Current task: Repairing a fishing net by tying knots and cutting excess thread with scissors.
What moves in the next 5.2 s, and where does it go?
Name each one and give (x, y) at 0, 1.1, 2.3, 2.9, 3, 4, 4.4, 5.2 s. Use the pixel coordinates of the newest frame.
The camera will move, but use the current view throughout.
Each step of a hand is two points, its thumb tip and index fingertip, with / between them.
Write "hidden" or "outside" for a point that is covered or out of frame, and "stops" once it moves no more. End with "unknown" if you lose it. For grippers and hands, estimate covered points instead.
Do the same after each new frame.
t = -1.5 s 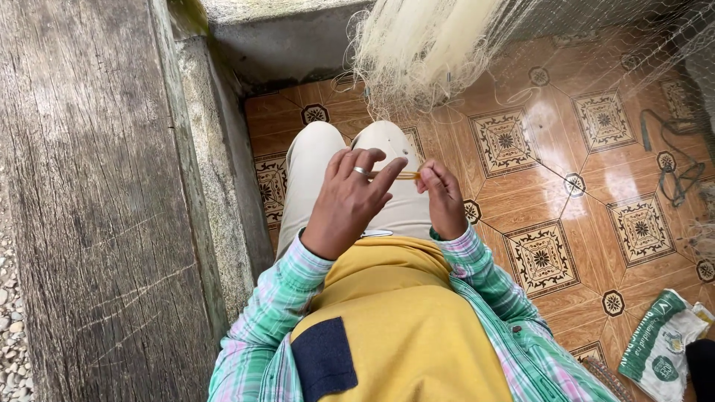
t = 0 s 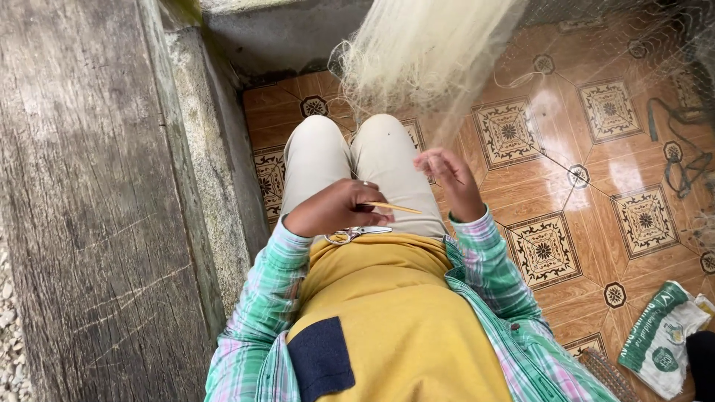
orange netting needle: (382, 207) (379, 150) (338, 120) (327, 129) (321, 126) (358, 165) (379, 171) hidden
pale nylon fishing net: (430, 50) (433, 49) (424, 54) (423, 54) (426, 54) (442, 17) (441, 3) (457, 1)
left hand: (389, 227)/(388, 220) (397, 154)/(405, 155) (356, 131)/(352, 134) (346, 134)/(342, 138) (339, 130)/(336, 134) (368, 151)/(366, 129) (387, 166)/(384, 165) (445, 223)/(453, 218)
right hand: (433, 158)/(420, 155) (504, 178)/(494, 176) (522, 163)/(518, 154) (524, 161)/(523, 156) (521, 162)/(522, 158) (563, 161)/(553, 149) (528, 159)/(532, 152) (493, 177)/(494, 161)

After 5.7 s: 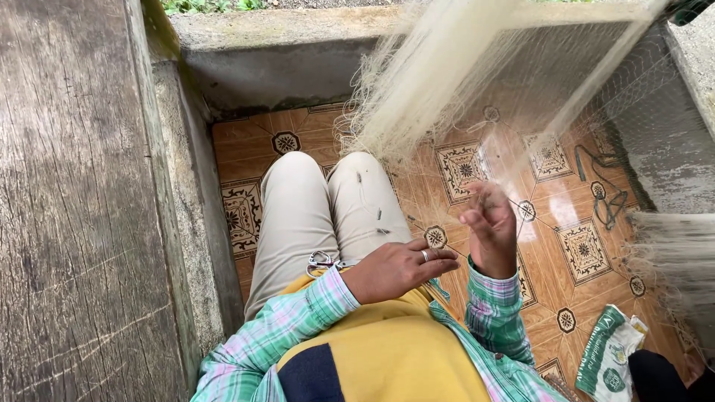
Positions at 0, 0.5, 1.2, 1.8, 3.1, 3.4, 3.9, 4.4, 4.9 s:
orange netting needle: hidden (391, 210) (384, 175) (352, 155) (304, 139) (301, 136) (305, 142) (301, 138) (300, 138)
pale nylon fishing net: (438, 74) (432, 84) (425, 91) (428, 94) (415, 106) (409, 106) (412, 109) stops
left hand: (442, 270)/(452, 264) (402, 206)/(413, 190) (393, 181)/(393, 170) (365, 167)/(357, 170) (312, 139)/(305, 145) stops
right hand: (466, 213)/(470, 190) (495, 249)/(491, 247) (505, 262)/(502, 258) (517, 249)/(517, 244) (458, 197)/(471, 179) (446, 195)/(462, 196) (442, 195)/(422, 179) (433, 202)/(416, 199) (441, 197)/(429, 191)

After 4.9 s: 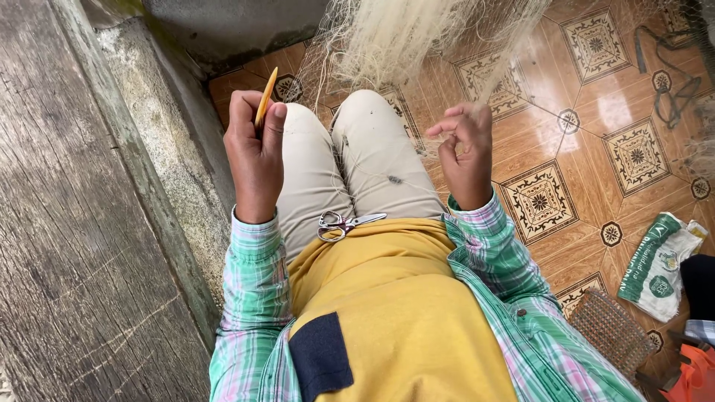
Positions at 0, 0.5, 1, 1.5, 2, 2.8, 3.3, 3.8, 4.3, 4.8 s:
orange netting needle: (265, 102) (268, 108) (283, 96) (347, 119) (416, 165) (380, 130) (356, 116) (368, 130) (362, 141) (347, 132)
pale nylon fishing net: (400, 39) (393, 41) (388, 45) (395, 47) (405, 49) (398, 54) (388, 54) (391, 56) stops
left hand: (277, 101)/(269, 109) (292, 109)/(284, 115) (299, 104)/(296, 105) (352, 124)/(360, 116) (415, 166)/(427, 150) (382, 143)/(383, 149) (367, 133)/(372, 140) (385, 150)/(378, 139) (378, 152)/(380, 146) (365, 146)/(372, 135)
right hand: (452, 140)/(436, 136) (443, 143)/(415, 131) (425, 154)/(425, 163) (440, 191)/(444, 198) (439, 211)/(440, 215) (448, 169)/(449, 178) (425, 151)/(440, 157) (410, 140)/(426, 148) (409, 148)/(424, 155) (429, 142)/(428, 133)

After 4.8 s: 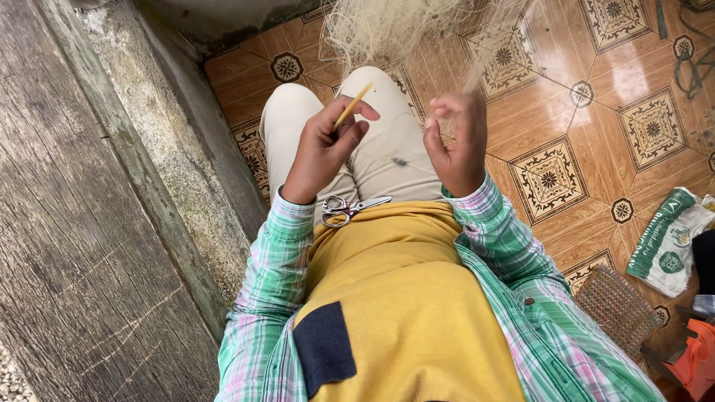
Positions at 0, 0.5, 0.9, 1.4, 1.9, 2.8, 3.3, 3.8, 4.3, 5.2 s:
orange netting needle: (347, 112) (332, 110) (350, 122) (342, 117) (341, 106) (368, 117) (370, 120) (365, 121) (362, 114) (369, 123)
left hand: (368, 126)/(374, 114) (362, 125)/(363, 118) (379, 145)/(381, 130) (374, 139)/(376, 124) (375, 126)/(374, 110) (395, 138)/(395, 122) (396, 140)/(396, 125) (388, 132)/(392, 131) (390, 134)/(394, 128) (393, 136)/(398, 129)
right hand: (436, 119)/(435, 110) (462, 94)/(485, 68) (430, 117)/(421, 95) (436, 121)/(451, 121) (477, 135)/(494, 103) (438, 126)/(432, 102) (435, 128)/(428, 104) (434, 140)/(430, 131) (439, 128)/(432, 123) (420, 143)/(421, 134)

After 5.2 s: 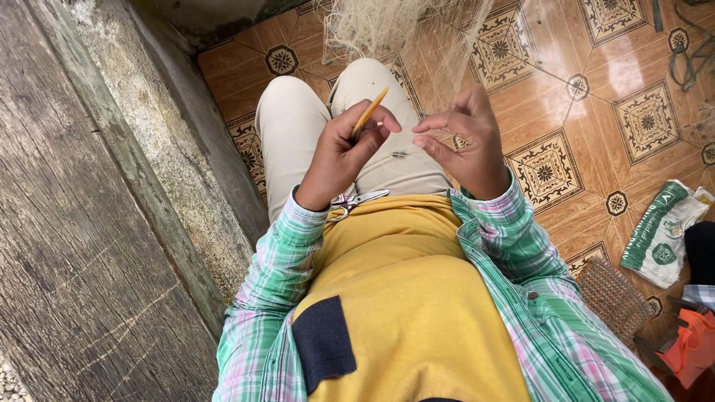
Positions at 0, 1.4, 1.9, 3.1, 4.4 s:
orange netting needle: (366, 116) (400, 134) (410, 138) (349, 188) (439, 184)
small metal scissors: (352, 202) (352, 202) (352, 202) (357, 198) (440, 161)
pale nylon fishing net: (393, 26) (389, 27) (388, 30) (405, 20) (411, 5)
left hand: (391, 129)/(396, 123) (414, 140)/(409, 134) (414, 144)/(412, 138) (337, 207)/(340, 189) (422, 192)/(424, 160)
right hand: (418, 137)/(419, 128) (419, 149)/(421, 130) (421, 144)/(428, 138) (481, 109)/(475, 112) (470, 126)/(463, 128)

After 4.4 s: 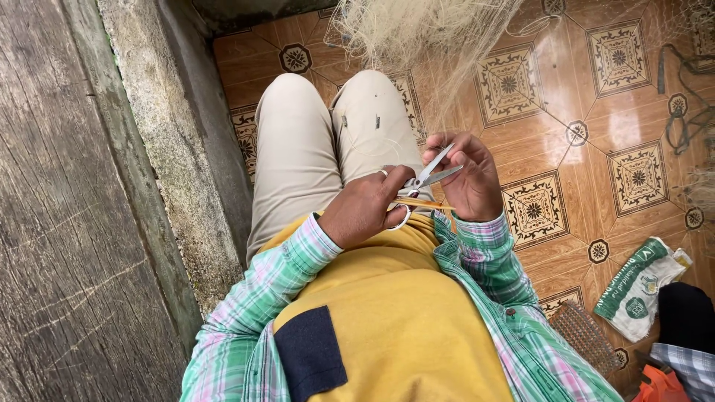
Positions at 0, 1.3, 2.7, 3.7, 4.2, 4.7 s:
orange netting needle: (420, 204) (421, 208) (347, 182) (358, 102) (368, 93) (356, 103)
small metal scissors: (420, 183) (424, 180) (347, 202) stops
pale nylon fishing net: (419, 31) (418, 37) (425, 9) outside outside outside
left hand: (403, 210)/(409, 179) (401, 209)/(414, 181) (338, 206)/(334, 197) (375, 111)/(378, 117) (387, 105)/(392, 104) (363, 110)/(360, 118)
right hand: (457, 154)/(451, 155) (453, 163)/(450, 159) (482, 145)/(481, 144) (474, 161)/(470, 158) (478, 165)/(469, 154) (472, 145)/(486, 113)

